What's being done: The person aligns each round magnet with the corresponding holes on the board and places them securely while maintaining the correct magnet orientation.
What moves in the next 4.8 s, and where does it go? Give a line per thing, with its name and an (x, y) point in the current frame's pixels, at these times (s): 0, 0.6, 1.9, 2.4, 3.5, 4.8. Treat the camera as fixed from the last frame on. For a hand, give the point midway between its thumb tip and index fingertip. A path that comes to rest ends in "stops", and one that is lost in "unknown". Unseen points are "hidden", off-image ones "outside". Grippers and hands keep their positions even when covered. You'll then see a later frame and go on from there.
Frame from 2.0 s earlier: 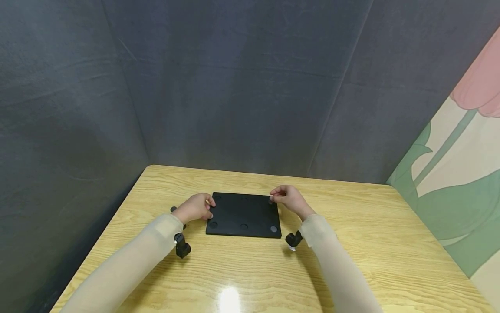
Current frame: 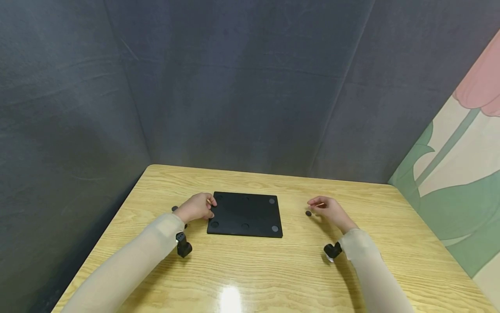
round dark gray magnet: (309, 213) (309, 213) (308, 214) (309, 214) (309, 213) (293, 209)

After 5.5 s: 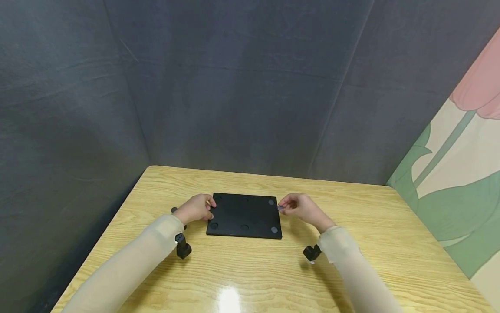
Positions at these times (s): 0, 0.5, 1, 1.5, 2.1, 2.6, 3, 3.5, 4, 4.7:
round dark gray magnet: (280, 208) (270, 212) (260, 217) (250, 221) (245, 224) stops
right hand: (287, 210) (277, 214) (264, 220) (256, 223) (250, 226) stops

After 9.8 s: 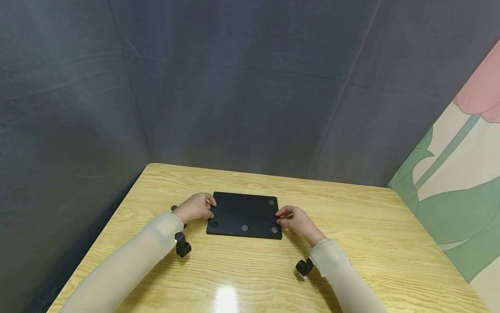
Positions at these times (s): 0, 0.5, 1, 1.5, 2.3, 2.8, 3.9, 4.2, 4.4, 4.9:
left hand: (219, 212) (220, 212) (219, 212) (220, 212) (207, 191) (196, 194) (191, 216) (191, 219) (191, 220) (189, 225)

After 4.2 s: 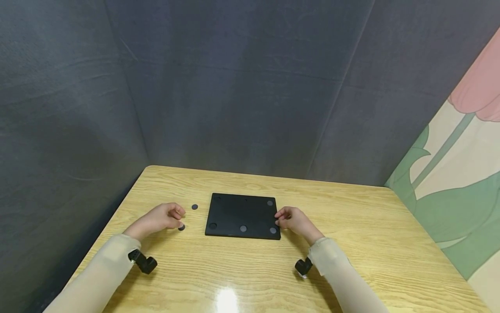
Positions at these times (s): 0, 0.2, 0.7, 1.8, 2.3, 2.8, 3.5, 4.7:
round dark gray magnet: (181, 227) (181, 227) (181, 227) (181, 227) (182, 227) (182, 226) (182, 226) (188, 215)

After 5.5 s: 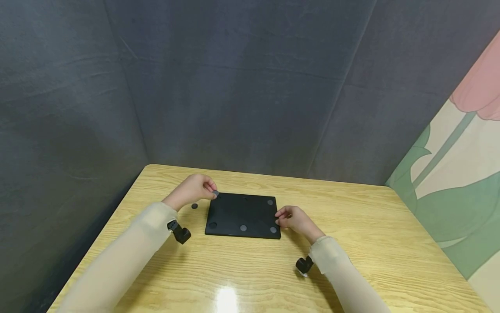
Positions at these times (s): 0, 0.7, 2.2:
round dark gray magnet: (216, 193) (238, 186) (244, 194)
left hand: (221, 194) (244, 188) (250, 195)

